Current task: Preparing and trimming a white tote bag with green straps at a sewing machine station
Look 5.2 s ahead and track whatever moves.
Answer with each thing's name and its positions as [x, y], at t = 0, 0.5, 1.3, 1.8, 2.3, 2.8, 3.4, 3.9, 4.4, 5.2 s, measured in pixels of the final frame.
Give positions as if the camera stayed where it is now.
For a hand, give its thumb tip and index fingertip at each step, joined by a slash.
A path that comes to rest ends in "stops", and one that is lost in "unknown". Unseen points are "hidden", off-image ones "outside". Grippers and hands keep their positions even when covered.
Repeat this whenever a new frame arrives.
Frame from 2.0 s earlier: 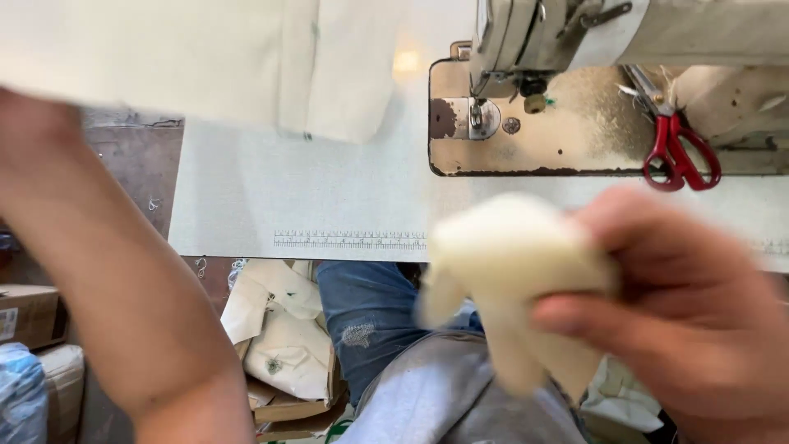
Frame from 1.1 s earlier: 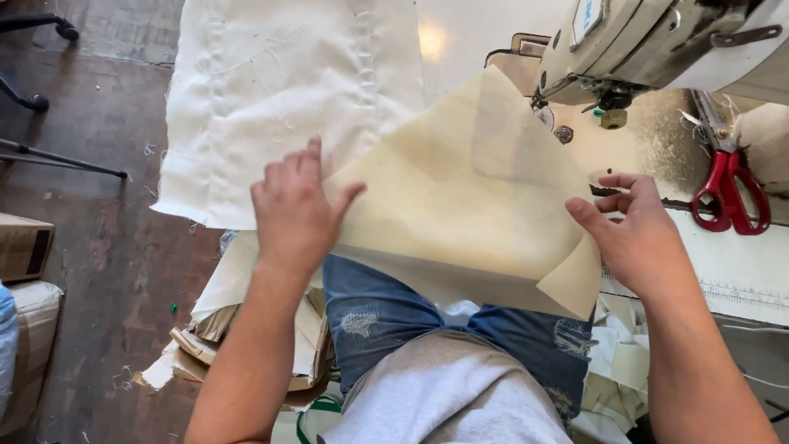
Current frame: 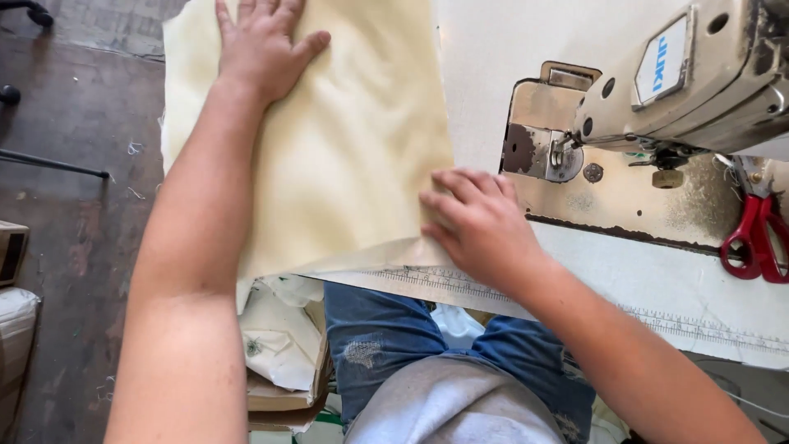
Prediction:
pale yellow fabric sheet: [327, 136] [357, 176] [366, 187] [387, 175] [383, 193] [379, 215] [378, 205] [386, 185] [382, 156] [374, 184]
white tote bag with green straps: [187, 232] [187, 232] [205, 205] [214, 217] [222, 228] [229, 238] hidden hidden hidden hidden
left hand: [328, 38]/outside [406, 34]/[411, 22] [438, 108]/[420, 43] [277, 42]/[260, 30] unknown
right hand: [426, 225]/[432, 198] [454, 288]/[458, 286] [464, 314]/[457, 306] [504, 304]/[488, 300] [579, 307]/[558, 285] [533, 317]/[526, 308] [512, 330]/[512, 328] [511, 325]/[509, 316] [497, 290]/[502, 267] [547, 278]/[528, 258]

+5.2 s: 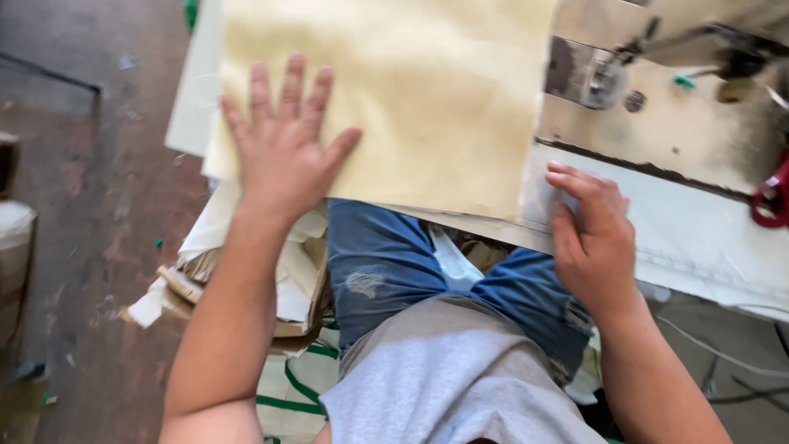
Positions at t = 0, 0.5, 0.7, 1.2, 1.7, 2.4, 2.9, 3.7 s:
pale yellow fabric sheet: [388, 86] [388, 72] [372, 58] [400, 83] [403, 78] [378, 90] [387, 56] [390, 53]
left hand: [360, 127]/[325, 64] [380, 128]/[343, 58] [475, 149]/[477, 85] [188, 127]/[183, 141] [240, 163]/[244, 176] [236, 159]/[228, 182] [237, 165]/[209, 156] [365, 105]/[329, 56]
right hand: [563, 206]/[545, 183] [544, 219]/[520, 211] [542, 219]/[524, 208] [545, 212]/[515, 203] [552, 208]/[514, 202] [523, 207]/[506, 192] [518, 215]/[505, 194] [518, 215]/[504, 191]

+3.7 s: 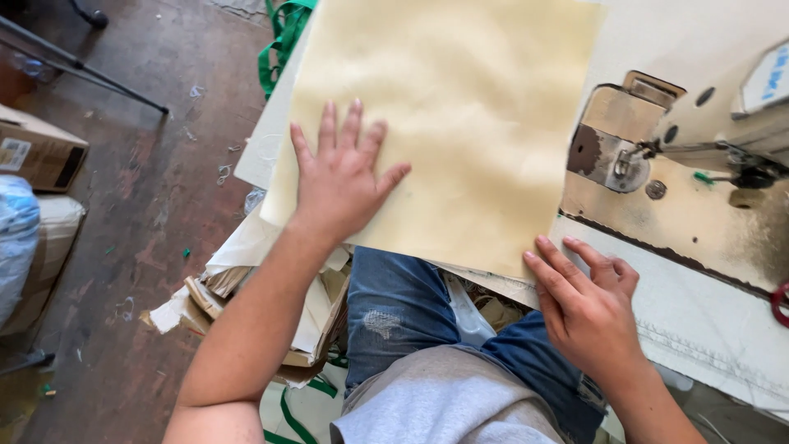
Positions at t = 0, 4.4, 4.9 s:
pale yellow fabric sheet: [438, 123] [476, 183] [476, 183]
left hand: [409, 163]/[383, 117] [376, 245]/[375, 247] [321, 248]/[324, 250]
right hand: [538, 280]/[527, 256] [677, 361]/[666, 339] [614, 366]/[595, 351]

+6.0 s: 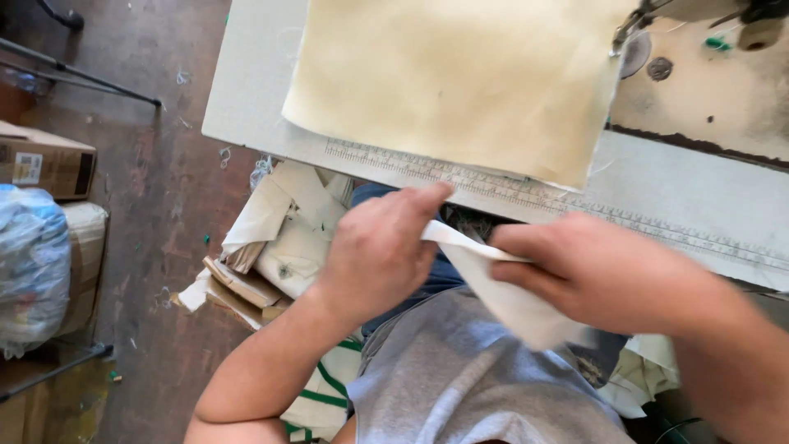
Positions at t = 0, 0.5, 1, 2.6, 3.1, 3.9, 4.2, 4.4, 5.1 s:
white hemmed fabric piece: [512, 290] [620, 327] [490, 265] [447, 102] [447, 102] [436, 121] [452, 78] [442, 78] [442, 83]
red-handled scissors: hidden outside outside [762, 216] [497, 239] [763, 163] [770, 146] [772, 154] [772, 154]
left hand: [407, 230]/[438, 188] [627, 250]/[615, 181] [407, 207]/[401, 195] [388, 174]/[386, 173] [378, 179]/[378, 181] [546, 94]/[537, 88] [556, 16]/[545, 18] [549, 30]/[541, 29] [550, 36]/[540, 34]
right hand: [499, 265]/[534, 279] [742, 266]/[695, 262] [625, 271]/[604, 275] [762, 274]/[769, 265] [514, 274]/[526, 276] [722, 212]/[770, 238] [738, 181]/[772, 148] [625, 177]/[629, 147] [589, 165]/[584, 168]

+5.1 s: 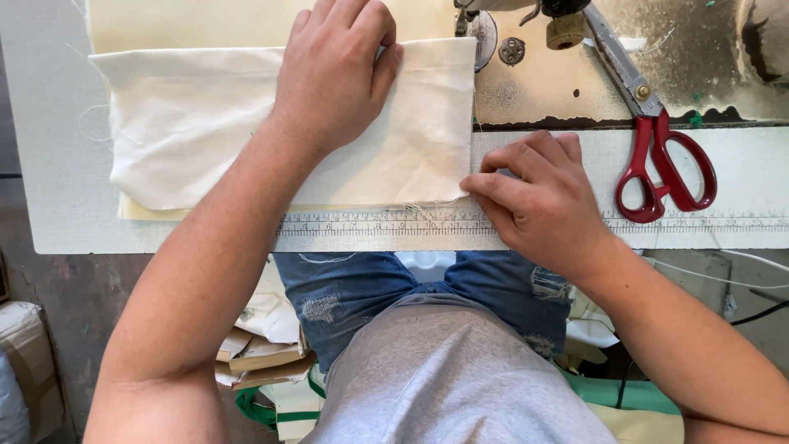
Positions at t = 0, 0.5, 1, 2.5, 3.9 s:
pale yellow fabric sheet: [234, 25] [234, 25] [234, 25] outside [256, 2]
left hand: [392, 44]/[378, 46] [394, 51]/[380, 51] [390, 50]/[381, 44] [465, 150]/[456, 61] [444, 140]/[453, 65]
right hand: [470, 180]/[466, 184] [493, 177]/[467, 183] [475, 179]/[465, 192] [466, 110]/[465, 41] [463, 189]/[466, 180]

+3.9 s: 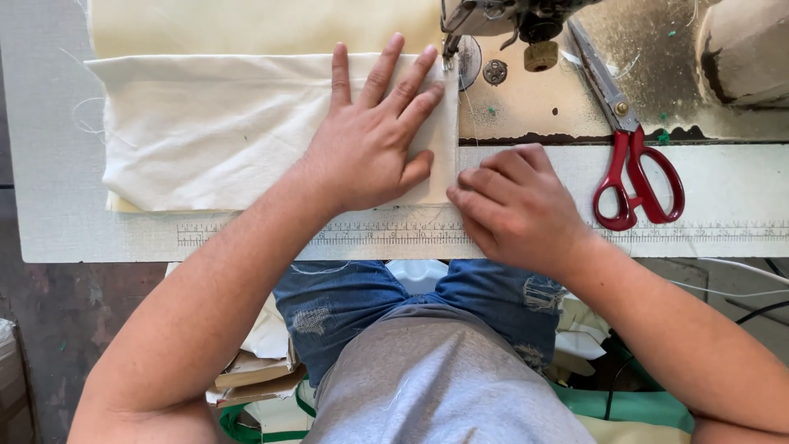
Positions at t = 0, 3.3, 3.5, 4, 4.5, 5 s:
pale yellow fabric sheet: [259, 30] [92, 2] [58, 61] [110, 17] [55, 33] [33, 17]
white hemmed fabric piece: [277, 133] [135, 163] [180, 179] [207, 141] [125, 137] [98, 119]
red-handled scissors: [627, 136] [627, 136] [623, 138] [568, 193] [360, 222] [352, 204]
left hand: [432, 156]/[440, 86] [330, 67]/outside [279, 52]/outside [119, 122]/[113, 126] [306, 59]/outside [240, 10]/outside
right hand: [450, 202]/[453, 194] [700, 164]/[709, 164] [628, 190]/[647, 165] [585, 219]/[581, 253] [401, 251]/[399, 294] [411, 230]/[408, 277]

